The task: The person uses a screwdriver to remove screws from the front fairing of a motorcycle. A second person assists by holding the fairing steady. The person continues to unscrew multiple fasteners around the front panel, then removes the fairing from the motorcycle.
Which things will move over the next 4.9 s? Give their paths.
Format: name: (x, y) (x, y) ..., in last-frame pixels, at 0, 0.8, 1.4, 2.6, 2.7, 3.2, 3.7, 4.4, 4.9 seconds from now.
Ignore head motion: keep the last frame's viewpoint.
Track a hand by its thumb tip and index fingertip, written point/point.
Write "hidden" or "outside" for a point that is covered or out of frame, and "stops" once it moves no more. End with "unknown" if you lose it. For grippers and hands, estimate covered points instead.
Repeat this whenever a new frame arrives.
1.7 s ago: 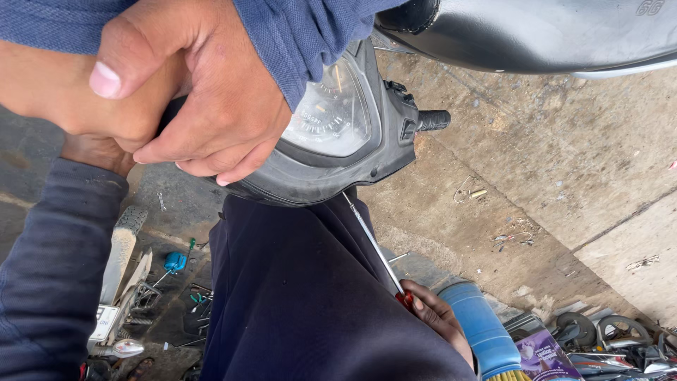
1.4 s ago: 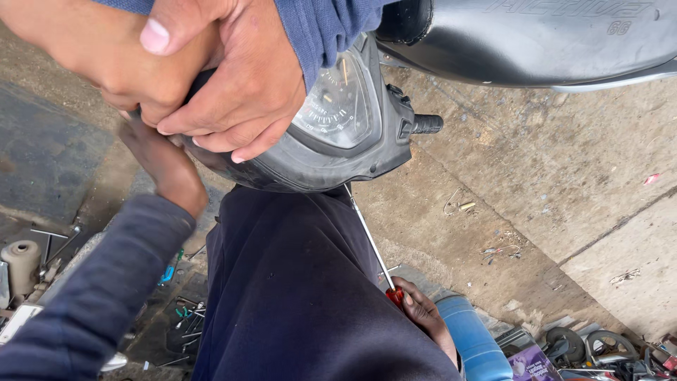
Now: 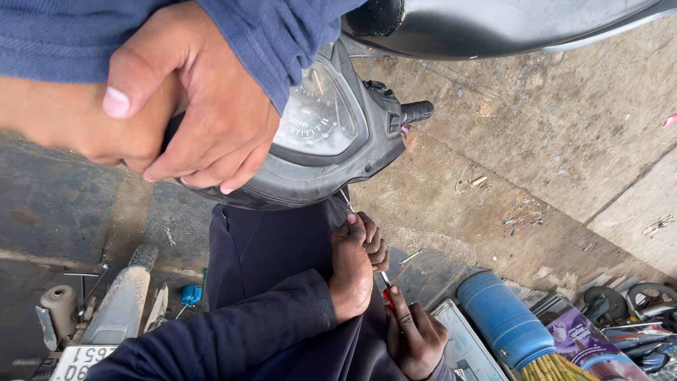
red-handled screwdriver: (384, 278) (387, 272) (406, 253) (383, 249) (386, 245) (396, 257) (383, 254) (386, 263) (396, 260)
left hand: (352, 211)/(368, 236) (352, 203)/(369, 229) (365, 229)/(350, 213) (330, 185)/(326, 189) (334, 185)/(329, 186) (345, 192)/(334, 192) (333, 192)/(323, 197) (323, 180)/(318, 194) (327, 179)/(319, 194)
right hand: (391, 308)/(395, 286) (416, 287)/(386, 274) (424, 287)/(427, 270) (411, 286)/(391, 265) (396, 293)/(401, 266) (405, 282)/(404, 267) (412, 281)/(395, 268) (409, 287)/(402, 265) (421, 291)/(433, 273)

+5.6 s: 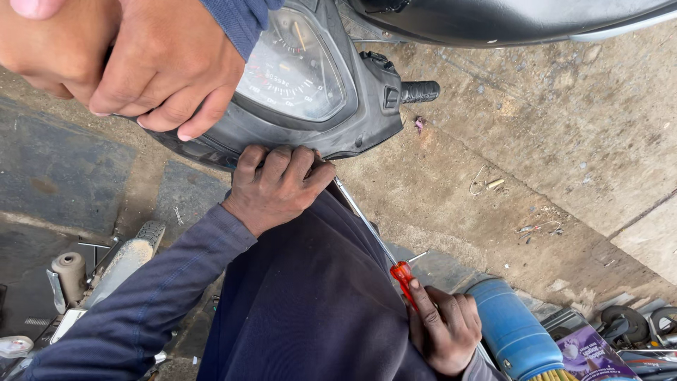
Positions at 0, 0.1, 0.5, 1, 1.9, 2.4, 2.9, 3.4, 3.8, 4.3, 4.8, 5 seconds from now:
red-handled screwdriver: (386, 250) (385, 250) (396, 251) (392, 246) (385, 256) (381, 258) (385, 251) (386, 261) (379, 262) (381, 264) (381, 254) (385, 253)
left hand: (317, 155)/(310, 170) (318, 156)/(310, 171) (321, 160)/(311, 171) (312, 168)/(313, 157) (315, 167)/(310, 166) (315, 170)/(309, 172) (313, 170)/(309, 169) (343, 218)/(328, 205) (342, 200)/(362, 221) (347, 206)/(361, 227) (348, 196)/(361, 216) (352, 196)/(363, 215)
right hand: (416, 296)/(421, 278) (411, 294)/(409, 270) (431, 292)/(411, 266) (419, 288)/(421, 267) (399, 293)/(412, 271) (408, 280)/(394, 263) (404, 287)/(393, 265) (407, 293)/(396, 273) (407, 293)/(393, 277) (411, 287)/(407, 266) (399, 301)/(406, 272) (409, 291)/(406, 264)

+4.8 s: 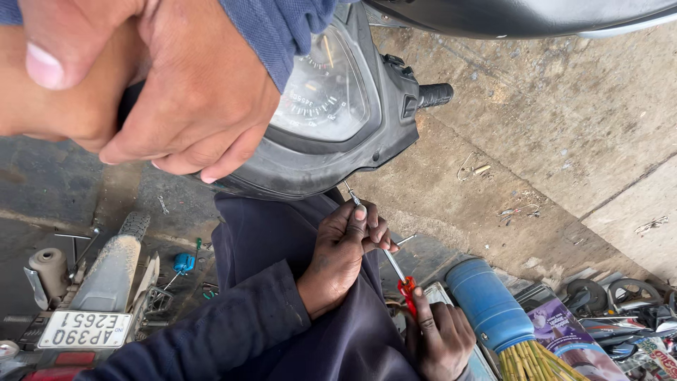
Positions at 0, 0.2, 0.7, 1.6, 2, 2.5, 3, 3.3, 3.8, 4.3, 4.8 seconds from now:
red-handled screwdriver: (395, 265) (398, 263) (396, 260) (396, 251) (401, 258) (404, 252) (401, 251) (400, 250) (399, 244) stops
small metal screw: (348, 187) (350, 186) (346, 182) (348, 178) (342, 175) (347, 171) (345, 169) (347, 167) (348, 164) (350, 163) (354, 157)
left hand: (363, 207)/(375, 227) (367, 208)/(377, 227) (362, 198)/(373, 216) (376, 219)/(393, 229) (376, 215)/(387, 228) (377, 205)/(388, 218) (372, 196)/(384, 212) (369, 191)/(381, 207) (368, 182)/(379, 199) (363, 173)/(376, 187) (384, 198)/(398, 209)
right hand: (411, 310)/(418, 281) (419, 298)/(415, 270) (415, 307)/(420, 276) (421, 276)/(400, 263) (417, 312)/(432, 281) (431, 313)/(447, 275) (435, 307)/(443, 269) (446, 283)/(412, 274) (434, 283)/(405, 259) (424, 280)/(407, 256) (427, 276)/(406, 254)

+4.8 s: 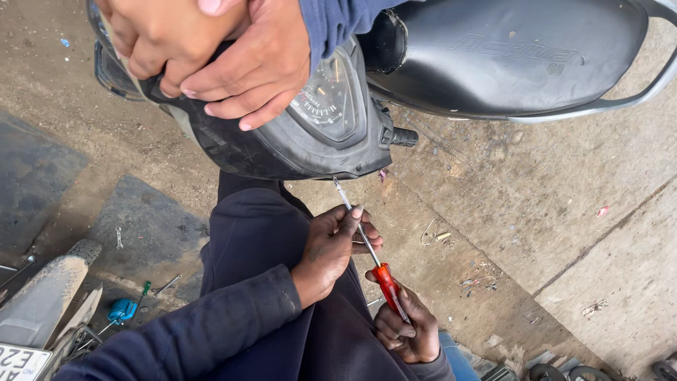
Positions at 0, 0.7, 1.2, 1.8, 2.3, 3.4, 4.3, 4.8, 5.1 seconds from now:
red-handled screwdriver: (372, 254) (380, 254) (375, 254) (373, 250) (446, 243) (436, 224) (446, 210) (450, 211) (445, 232)
left hand: (359, 209)/(370, 223) (358, 204)/(368, 220) (355, 197)/(364, 215) (311, 189)/(302, 195) (244, 146)/(197, 126) (231, 131)/(197, 88) (313, 120)/(189, 96) (304, 132)/(187, 91) (264, 140)/(180, 102)
right hand: (393, 291)/(374, 274) (394, 301)/(403, 264) (395, 296)/(389, 265) (392, 294)/(383, 270) (450, 283)/(447, 261) (437, 259)/(436, 243) (435, 241)/(433, 233) (436, 244)/(438, 233) (434, 256)/(432, 250)

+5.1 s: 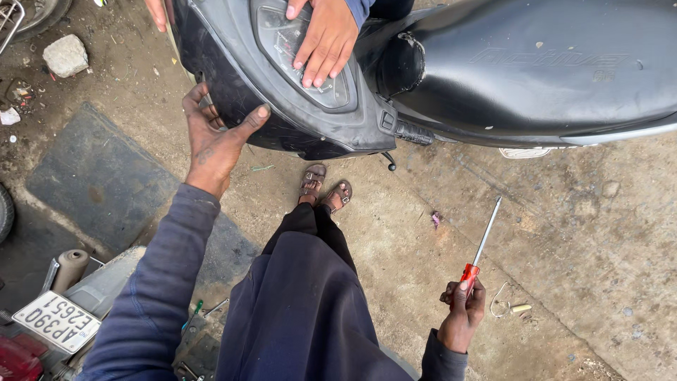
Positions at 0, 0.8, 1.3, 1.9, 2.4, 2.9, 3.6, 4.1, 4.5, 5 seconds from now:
red-handled screwdriver: (478, 254) (414, 268) (297, 243) (302, 282) (324, 279) (328, 273) (329, 274) (321, 271) (311, 253) (298, 257)
few small metal screws: hidden hidden hidden (319, 116) hidden hidden hidden hidden hidden (324, 257)
left hand: (267, 113)/(210, 83) (344, 254)/(339, 234) (295, 231)/(303, 232) (312, 269)/(312, 277) (334, 269)/(331, 276) (337, 264)/(334, 270) (336, 263)/(333, 271) (327, 259)/(329, 267) (321, 250)/(327, 245) (318, 261)/(319, 258)
right hand: (464, 281)/(464, 276) (394, 290)/(406, 278) (321, 276)/(315, 256) (317, 115)/(312, 111) (324, 106)/(316, 102) (332, 105)/(322, 103) unknown

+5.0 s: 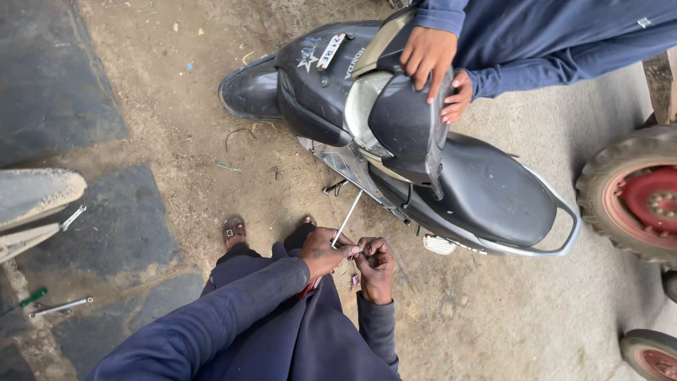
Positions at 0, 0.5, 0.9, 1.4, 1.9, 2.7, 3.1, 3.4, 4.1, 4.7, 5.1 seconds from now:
red-handled screwdriver: (333, 242) (354, 194) (402, 181) (372, 135) (341, 118) (318, 216) (362, 143) (349, 142) (378, 177) (344, 166) (335, 190)
few small metal screws: (360, 249) (382, 231) (425, 204) (402, 133) (373, 105) (368, 70) (362, 95) (358, 97) (369, 98) (352, 115) (347, 137)
left hand: (357, 250)/(351, 250) (379, 205)/(374, 202) (415, 196)/(416, 190) (384, 156)/(386, 151) (353, 136)/(356, 140) (368, 69)/(371, 83) (360, 108)/(357, 121) (359, 111)/(353, 122) (357, 114)/(359, 129) (353, 124)/(346, 138) (342, 141)/(341, 155)
right hand: (354, 253)/(369, 251) (390, 230)/(392, 219) (425, 207)/(435, 198) (387, 172)/(396, 180) (343, 168)/(357, 176) (297, 195)/(286, 200) (342, 120)/(364, 118) (346, 120)/(359, 117) (348, 135)/(357, 138) (328, 139)/(343, 143) (326, 163)/(331, 168)

